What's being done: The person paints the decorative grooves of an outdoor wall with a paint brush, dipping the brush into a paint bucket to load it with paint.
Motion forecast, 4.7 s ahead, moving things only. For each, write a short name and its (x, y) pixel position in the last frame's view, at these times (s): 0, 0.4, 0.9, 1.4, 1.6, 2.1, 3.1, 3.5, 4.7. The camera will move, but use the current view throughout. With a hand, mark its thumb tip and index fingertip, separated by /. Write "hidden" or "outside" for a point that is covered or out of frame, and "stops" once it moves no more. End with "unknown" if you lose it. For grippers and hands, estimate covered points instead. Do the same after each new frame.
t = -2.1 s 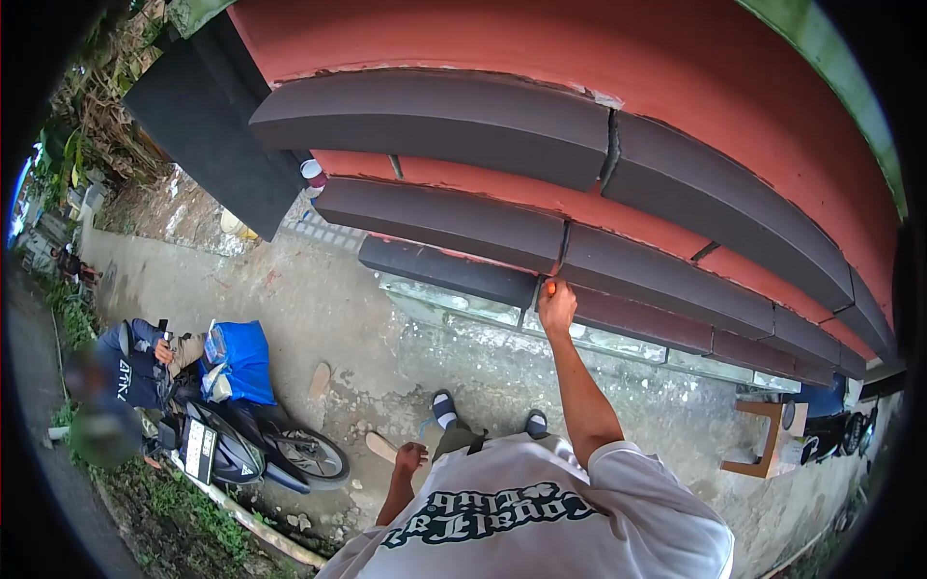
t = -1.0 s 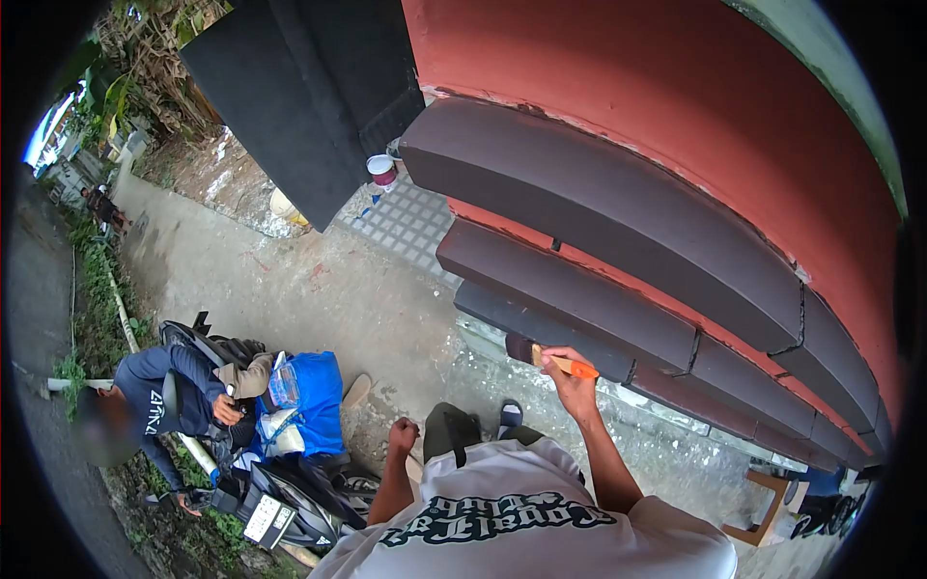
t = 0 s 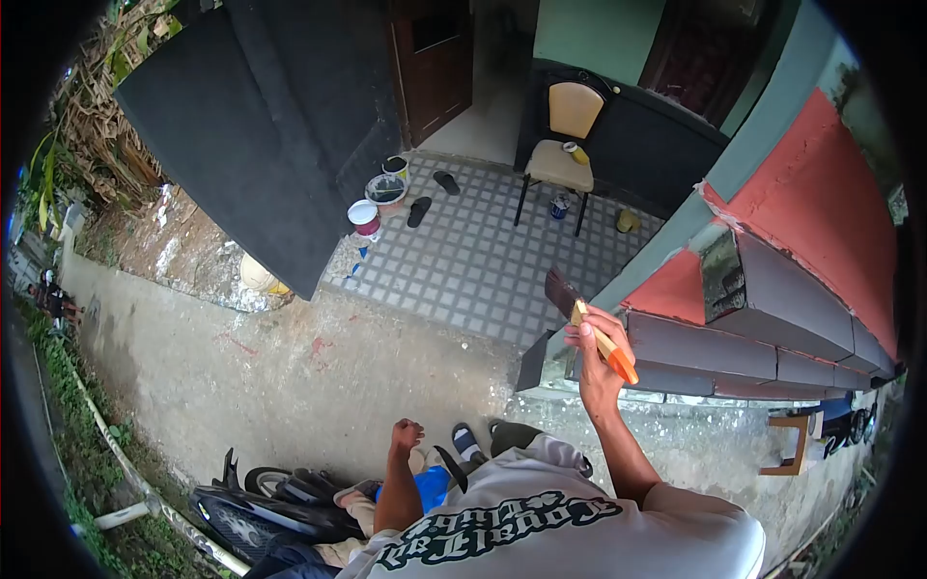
paint brush with orange-tipped handle: (591, 326) (541, 221) (597, 163) (654, 137) (666, 122) (700, 123) (709, 120) (753, 149) (763, 162)
left hand: (418, 424)/(420, 424) (402, 405)/(402, 404) (389, 312)/(390, 318) (425, 225)/(425, 227) (471, 189)/(469, 192) (621, 202)/(619, 202) (673, 236)/(674, 237) (660, 223)/(658, 225) (682, 267)/(682, 268)
right hand: (586, 325)/(583, 317) (539, 223)/(537, 218) (594, 163)/(595, 161) (651, 139)/(658, 134) (664, 123)/(670, 121) (692, 130)/(701, 118) (713, 133)/(722, 129) (753, 153)/(761, 148) (764, 169)/(772, 164)

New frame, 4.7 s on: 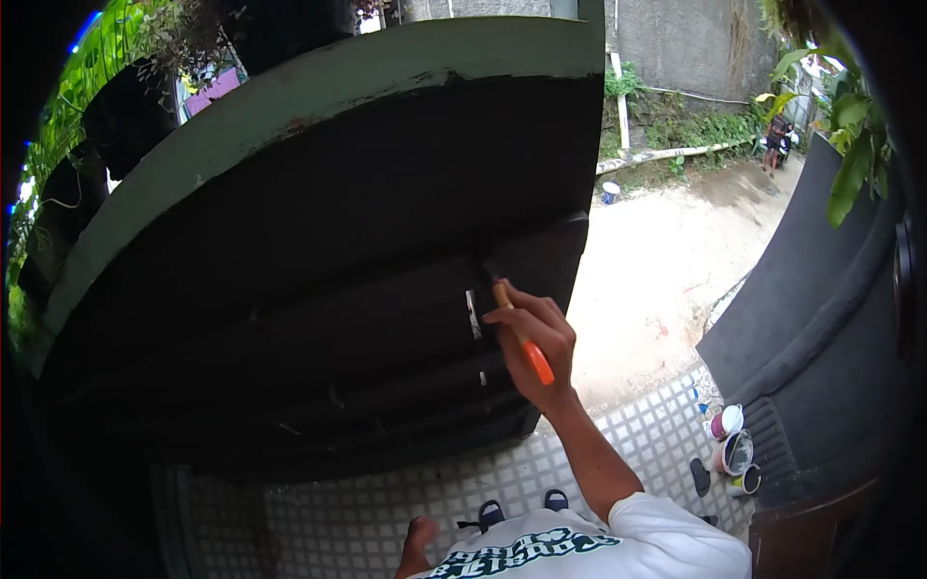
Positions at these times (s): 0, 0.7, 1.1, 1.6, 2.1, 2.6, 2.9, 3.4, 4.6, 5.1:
paint brush with orange-tipped handle: (514, 318) (527, 320) (604, 283) (624, 284) (604, 290) (705, 316) (706, 301) (668, 214) (481, 159) (395, 175)
left hand: (434, 522)/(433, 523) (428, 524)/(430, 527) (443, 530)/(440, 533) (463, 524)/(459, 524) (473, 513)/(469, 513) (553, 504)/(551, 506) (573, 451)/(572, 453) (586, 336)/(584, 337) (534, 319)/(535, 319) (450, 283)/(451, 285)
right hand: (506, 322)/(497, 315) (517, 325)/(512, 317) (592, 288)/(587, 280) (617, 290)/(612, 281) (594, 297)/(593, 285) (709, 315)/(706, 310) (712, 297)/(708, 297) (676, 207)/(670, 211) (483, 155)/(479, 156) (393, 172)/(390, 175)

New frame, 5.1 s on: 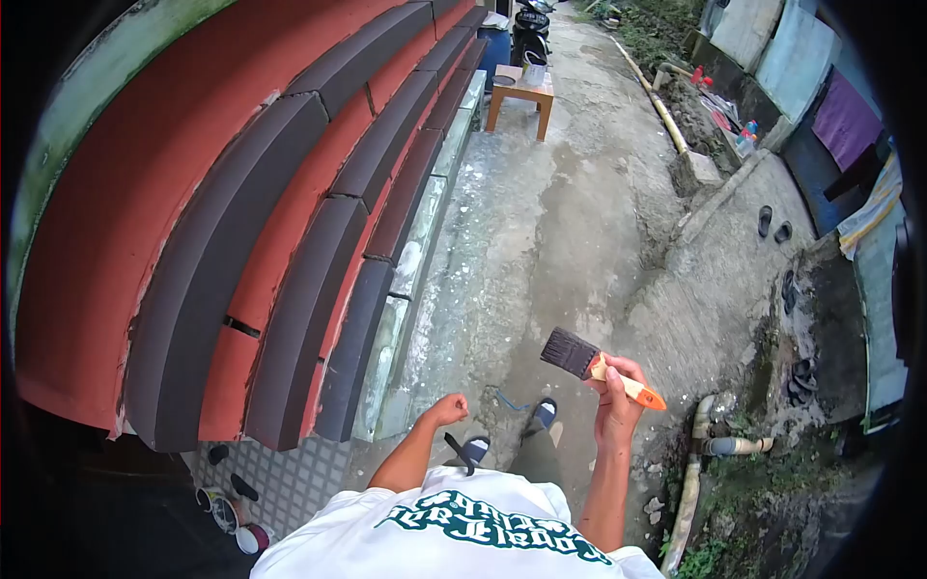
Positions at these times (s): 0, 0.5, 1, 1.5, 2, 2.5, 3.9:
paint brush with orange-tipped handle: (603, 371) (571, 181) (485, 172) (439, 129) (411, 155) (423, 132) (427, 122)
left hand: (469, 413)/(465, 411) (499, 459)/(496, 460) (535, 366)/(535, 369) (528, 318)/(527, 322) (559, 292)/(562, 290) (557, 271)/(560, 270) (551, 280)/(554, 280)
right hand: (611, 368)/(612, 360) (573, 180)/(566, 179) (482, 169)/(479, 174) (436, 129)/(433, 128) (408, 157)/(410, 162) (423, 133)/(421, 131) (426, 121)/(424, 120)

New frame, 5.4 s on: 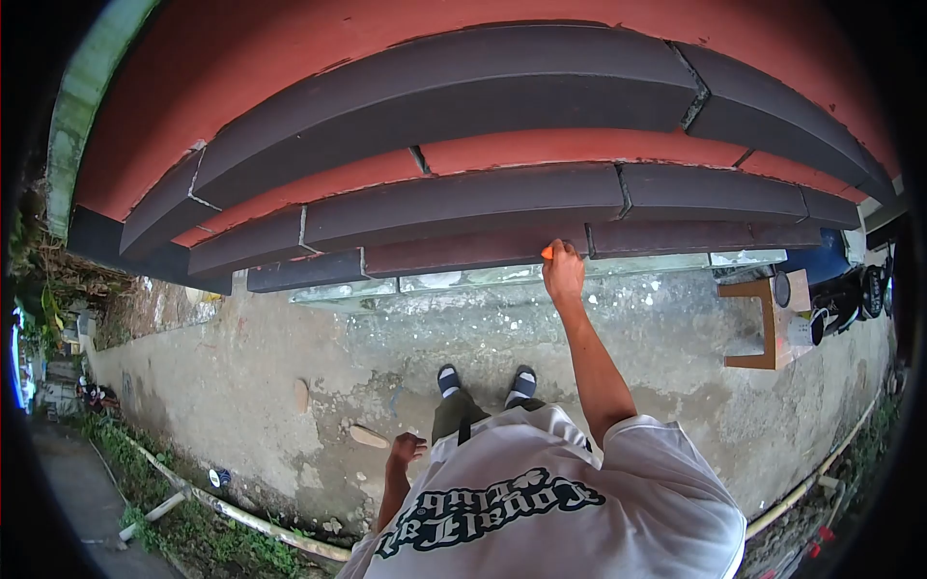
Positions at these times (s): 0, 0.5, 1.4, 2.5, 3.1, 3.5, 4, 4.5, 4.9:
paint brush with orange-tipped handle: (550, 252) (527, 237) (461, 244) (380, 253) (433, 244) (533, 235) (467, 241) (591, 233) (480, 240)
left hand: (415, 436)/(423, 438) (396, 443)/(403, 445) (361, 440)/(367, 441) (343, 438)/(348, 440) (348, 448)/(355, 450) (362, 442)/(367, 444) (389, 432)/(395, 435) (405, 422)/(407, 423) (393, 437)/(399, 438)
right hand: (551, 252)/(555, 248) (517, 235)/(517, 240) (454, 243)/(459, 243) (374, 255)/(382, 250) (433, 234)/(438, 237) (532, 229)/(540, 229) (464, 229)/(471, 230) (592, 222)/(600, 224) (474, 239)/(475, 238)

